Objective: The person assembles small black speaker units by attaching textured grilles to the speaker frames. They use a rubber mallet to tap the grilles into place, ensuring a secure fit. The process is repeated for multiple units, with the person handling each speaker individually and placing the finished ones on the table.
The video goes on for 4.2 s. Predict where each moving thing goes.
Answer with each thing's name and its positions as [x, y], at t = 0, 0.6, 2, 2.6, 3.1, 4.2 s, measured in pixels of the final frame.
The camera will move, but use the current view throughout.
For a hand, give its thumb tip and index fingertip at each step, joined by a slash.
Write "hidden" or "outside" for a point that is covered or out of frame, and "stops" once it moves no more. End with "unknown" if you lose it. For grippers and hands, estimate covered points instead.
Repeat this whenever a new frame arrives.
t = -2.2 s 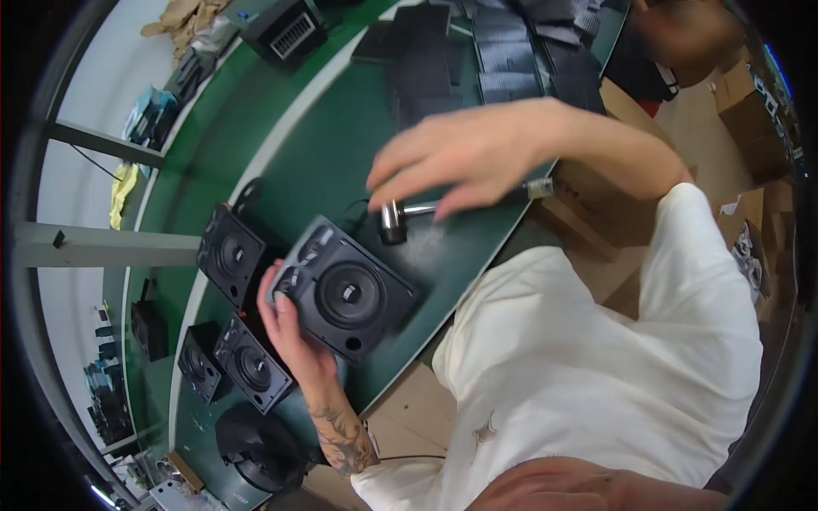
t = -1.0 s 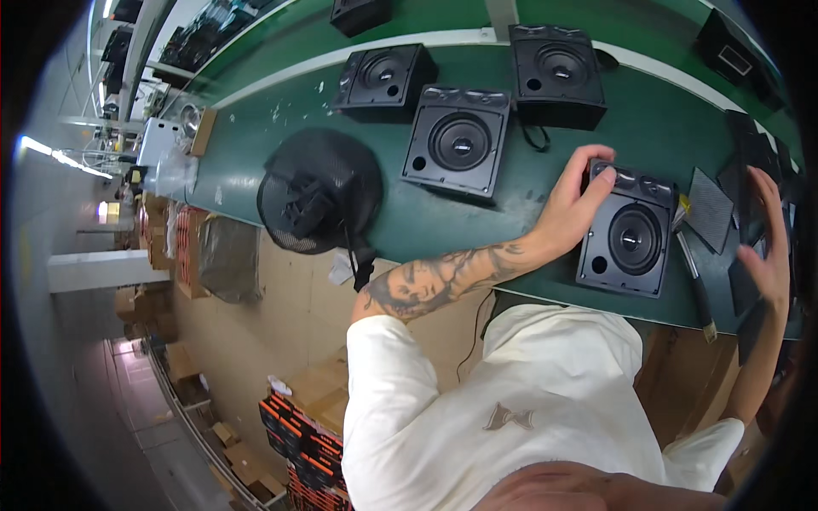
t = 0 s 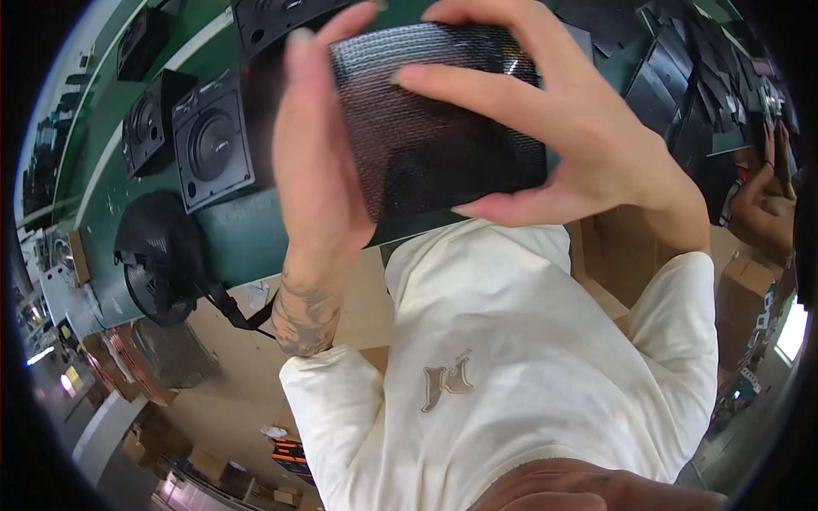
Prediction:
black speaker unit: [441, 141] [439, 132] [437, 143] [416, 146] [397, 129] [398, 126]
black mesh grille: [437, 121] [439, 137] [429, 140] [437, 142] [411, 124] [418, 174]
left hand: [264, 63]/[362, 5] [325, 119]/[351, 68] [351, 87]/[350, 53] [331, 140]/[304, 87] [348, 155]/[294, 108] [402, 199]/[259, 150]
right hand: [497, 180]/[427, 87] [488, 182]/[417, 118] [455, 178]/[395, 136] [495, 199]/[521, 104] [468, 171]/[466, 84] [471, 157]/[478, 62]

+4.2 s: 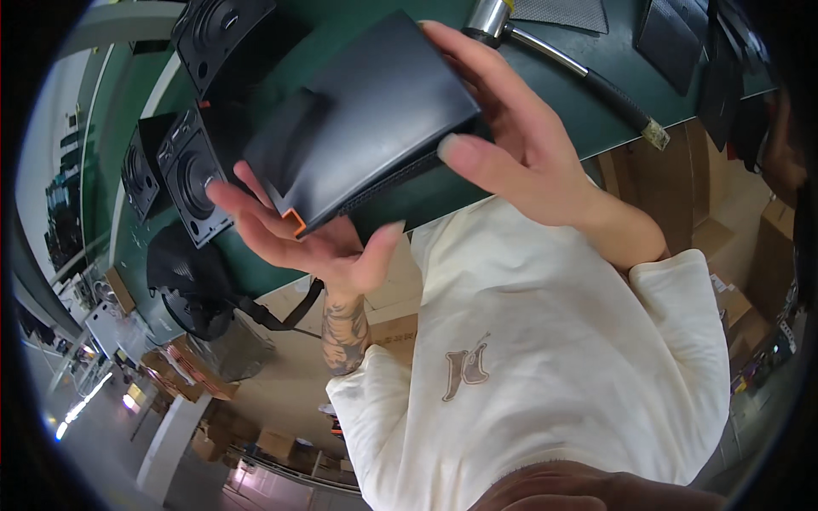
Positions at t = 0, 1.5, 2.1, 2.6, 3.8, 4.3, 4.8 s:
black speaker unit: [362, 128] [377, 139] [334, 131] [346, 120] [345, 145] [318, 145] [321, 137]
black mesh grille: [390, 183] [398, 168] [341, 124] [358, 114] [346, 122] [300, 167] [328, 132]
rubber mallet with yellow and black head: [556, 57] [556, 57] [556, 57] [530, 42] [413, 186] [311, 97] [289, 83]
left hand: [389, 202]/[221, 204] [293, 185]/[243, 135] [252, 126]/[253, 108] [322, 147]/[282, 96] [275, 145]/[249, 90] [342, 234]/[323, 197] [360, 206]/[357, 177]
right hand: [448, 150]/[436, 29] [429, 166]/[390, 46] [478, 100]/[458, 21] [537, 64]/[510, 12] [462, 182]/[387, 157] [364, 129]/[306, 69] [305, 87]/[281, 62]

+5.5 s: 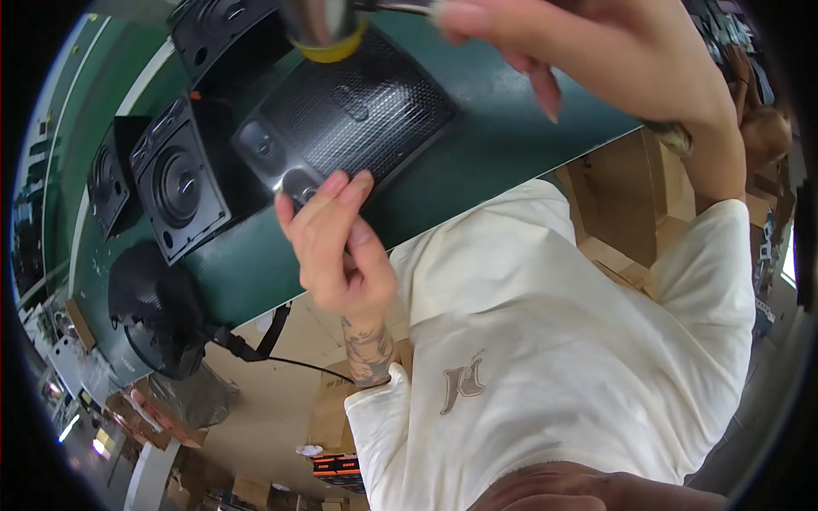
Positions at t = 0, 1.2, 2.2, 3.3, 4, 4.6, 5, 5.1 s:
black speaker unit: [343, 121] [374, 131] outside hidden hidden hidden hidden hidden
rubber mallet with yellow and black head: [403, 8] [547, 78] stops
black speaker unit: hidden hidden outside outside [337, 163] [444, 231] stops
black mesh grille: [537, 21] [537, 21] [537, 21] hidden [525, 26] [475, 120] [408, 123] [403, 135]
left hand: [347, 221]/[351, 182] [350, 226]/[302, 62] [377, 65]/[397, 60] [413, 45]/outside [275, 150]/[273, 119] [398, 94]/[390, 93] [279, 92]/[327, 96] [269, 109]/[321, 105]
right hand: [445, 3]/[415, 1] [554, 166]/[549, 78] unknown

